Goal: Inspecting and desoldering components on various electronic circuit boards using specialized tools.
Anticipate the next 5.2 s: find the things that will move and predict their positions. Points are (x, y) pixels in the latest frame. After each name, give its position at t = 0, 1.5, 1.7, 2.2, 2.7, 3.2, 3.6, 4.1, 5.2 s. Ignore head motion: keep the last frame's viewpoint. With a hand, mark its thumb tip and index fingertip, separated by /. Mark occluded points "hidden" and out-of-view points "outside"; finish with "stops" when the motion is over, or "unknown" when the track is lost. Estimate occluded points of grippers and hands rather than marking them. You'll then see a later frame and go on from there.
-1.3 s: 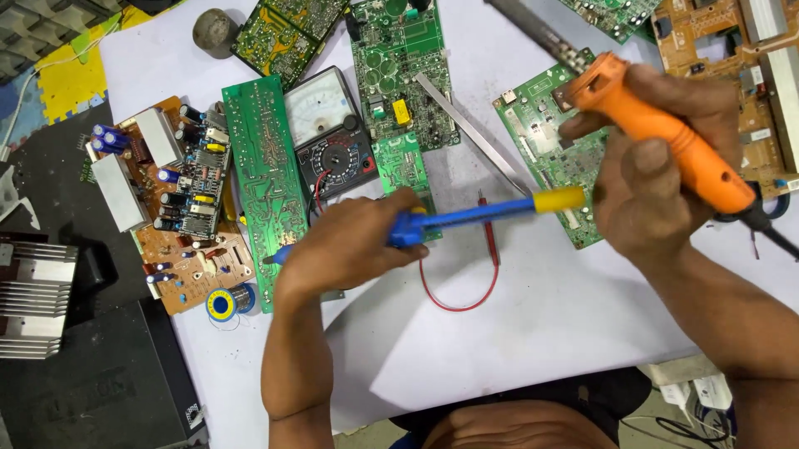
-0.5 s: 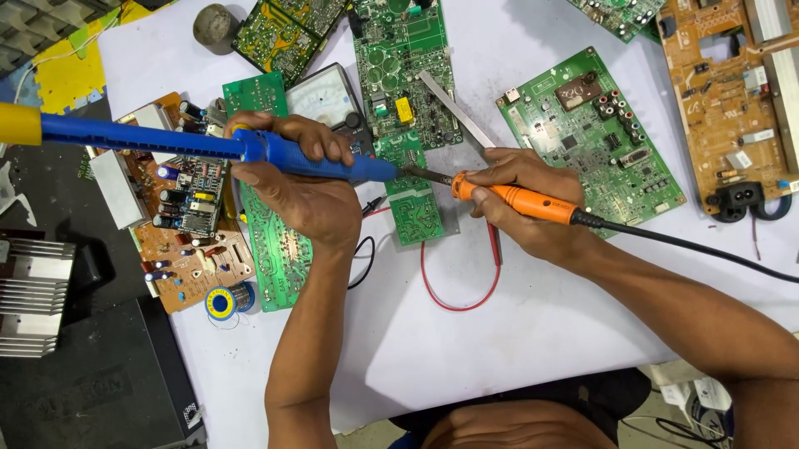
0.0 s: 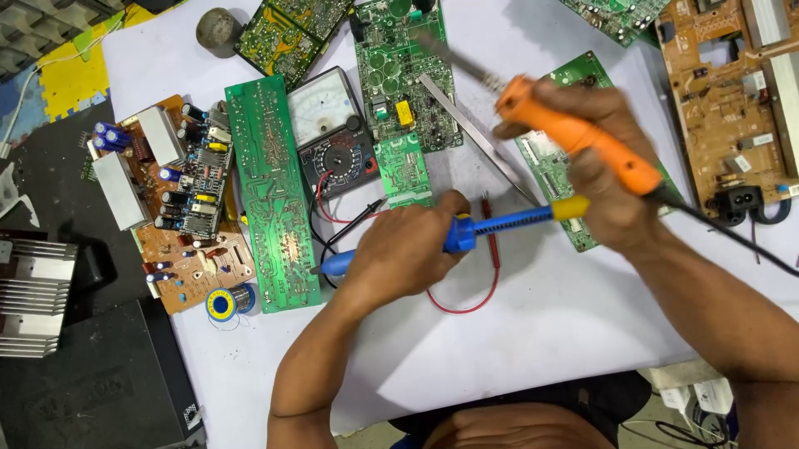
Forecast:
orange soldering iron: (556, 122) (501, 203) (500, 203) (665, 86) (564, 133) (490, 211) (488, 210) (557, 125) (502, 200)
blue and yellow desoldering pump: (459, 234) (219, 146) (227, 154) (383, 167) (458, 247) (188, 156) (216, 157) (463, 242) (215, 152)
left hand: (458, 249)/(459, 216) (213, 176)/(243, 117) (233, 183)/(258, 133) (398, 203)/(371, 166) (449, 263)/(464, 224) (169, 183)/(205, 115) (226, 183)/(254, 137) (454, 255)/(460, 224) (212, 171)/(249, 123)
right hand: (583, 158)/(554, 96) (475, 199)/(472, 190) (476, 197)/(473, 188) (655, 128)/(659, 75) (593, 161)/(570, 103) (461, 213)/(461, 196) (463, 210)/(462, 191) (573, 159)/(544, 107) (473, 195)/(476, 183)

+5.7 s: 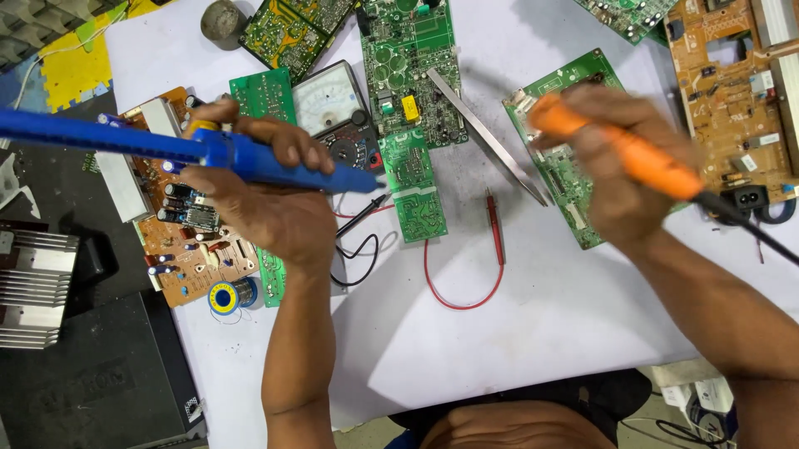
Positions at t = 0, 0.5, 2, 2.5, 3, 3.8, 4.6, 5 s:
orange soldering iron: (599, 140) (488, 177) (672, 71) (575, 123) (505, 198) (739, 40) (504, 203) (498, 204)
blue and yellow desoldering pump: (200, 147) (490, 241) (423, 191) (423, 227) (200, 144) (467, 219) (155, 148) (197, 144)
left hand: (231, 164)/(255, 119) (479, 251)/(479, 227) (430, 214)/(401, 179) (421, 246)/(418, 215) (199, 164)/(235, 110) (453, 243)/(449, 201) (174, 169)/(222, 99) (206, 163)/(249, 113)
right hand: (582, 135)/(573, 111) (512, 202)/(482, 158) (680, 111)/(675, 46) (561, 153)/(550, 113) (474, 199)/(480, 183) (757, 95)/(709, 12) (474, 198)/(476, 184) (468, 202)/(470, 185)

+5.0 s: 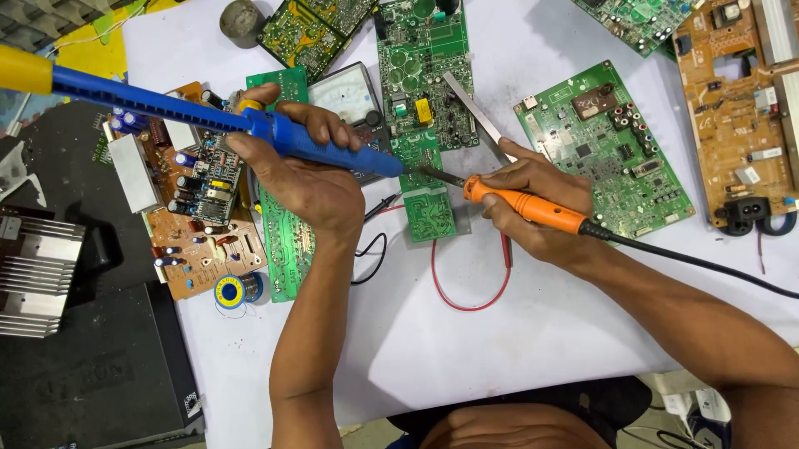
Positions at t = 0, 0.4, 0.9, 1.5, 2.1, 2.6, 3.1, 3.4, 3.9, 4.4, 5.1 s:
blue and yellow desoldering pump: (235, 122) (283, 124) (302, 86) (418, 102) (373, 85) (381, 133) (371, 131) stops
long metal tweezers: (492, 130) (492, 130) (492, 130) (492, 130) (492, 130) (511, 87) (539, 145) (536, 198) (544, 177) (561, 171) (572, 179)
left hand: (235, 145)/(277, 99) (283, 149)/(305, 114) (312, 120)/(277, 82) (421, 147)/(382, 83) (389, 134)/(332, 71) (383, 173)/(367, 121) (466, 211)/(404, 162) (465, 204)/(418, 152) (466, 206)/(408, 155) stops
right hand: (484, 199)/(486, 182) (486, 197)/(489, 178) outside (685, 46)/(692, 58) (603, 70)/(610, 79) (522, 128)/(526, 119) (474, 167)/(479, 152) (460, 195)/(455, 173) (469, 173)/(468, 159) (481, 166)/(481, 165) (486, 171)/(488, 166)

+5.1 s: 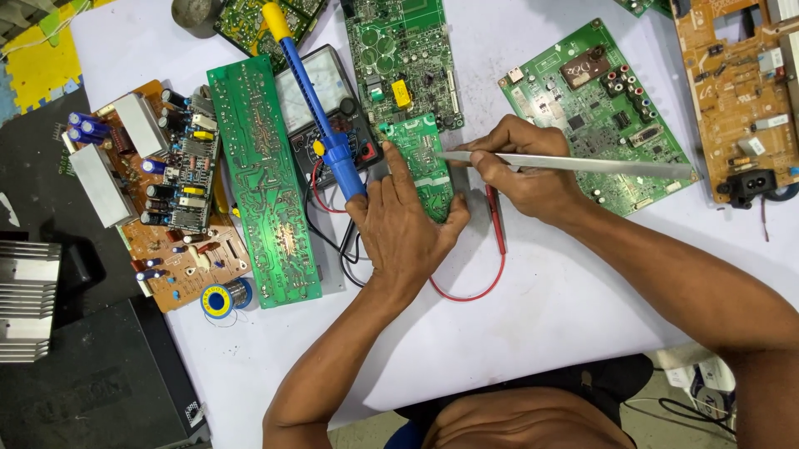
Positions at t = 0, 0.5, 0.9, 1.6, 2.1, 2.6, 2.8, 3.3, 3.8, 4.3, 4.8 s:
long metal tweezers: (564, 163) (562, 165) (563, 164) (557, 156) (555, 164) (559, 173) (548, 172) (545, 191) (550, 186) (551, 186) (554, 178)
right hand: (472, 159)/(473, 153) (468, 162)/(467, 156) (469, 161)/(469, 158) (467, 152)/(470, 143) (473, 151)/(476, 145) (476, 145)/(462, 137) (467, 153)/(452, 140) (457, 159)/(450, 153) (458, 167)/(454, 163) (460, 163)/(458, 161) (462, 162)/(461, 160)

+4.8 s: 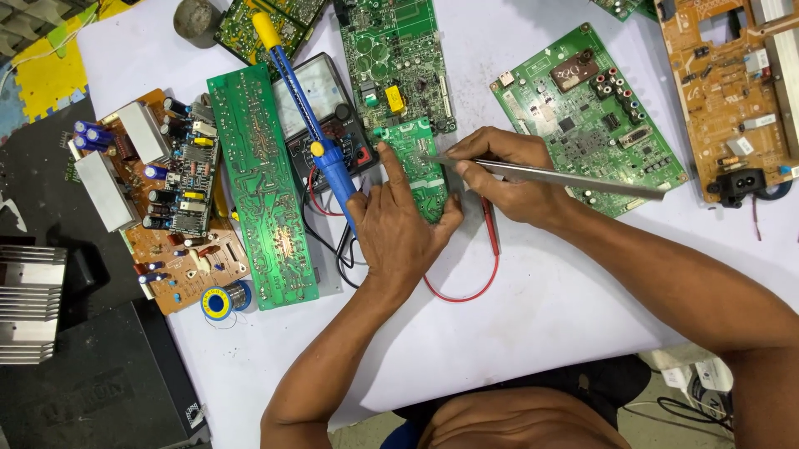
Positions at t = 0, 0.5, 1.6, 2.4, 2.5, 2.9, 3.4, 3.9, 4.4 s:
long metal tweezers: (544, 176) (534, 195) (550, 176) (531, 179) (551, 170) (555, 165) (548, 173) (533, 181) (542, 184)
right hand: (456, 163)/(455, 160) (449, 179)/(448, 173) (457, 174)/(455, 170) (457, 165)/(455, 159) (457, 171)/(456, 168) (464, 163)/(462, 160) stops

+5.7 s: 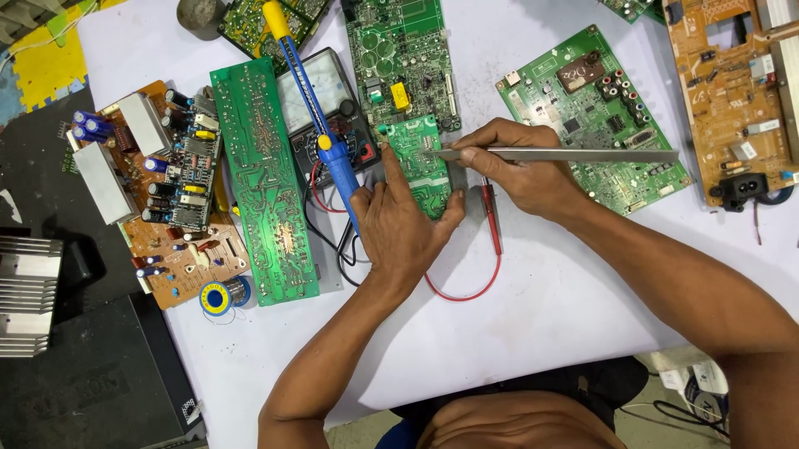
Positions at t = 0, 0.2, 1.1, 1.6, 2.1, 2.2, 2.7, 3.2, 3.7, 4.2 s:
long metal tweezers: (553, 155) (558, 147) (560, 156) (550, 171) (560, 167) (561, 163) (564, 163) (539, 174) (545, 183) (543, 188)
right hand: (463, 149)/(458, 145) (464, 147)/(458, 144) (471, 151)/(468, 144) (465, 154)/(460, 146) (477, 156)/(476, 149) (474, 157)/(473, 151) (476, 153)/(475, 148) (458, 159)/(456, 152) (453, 172)/(453, 164) (458, 176)/(455, 165)

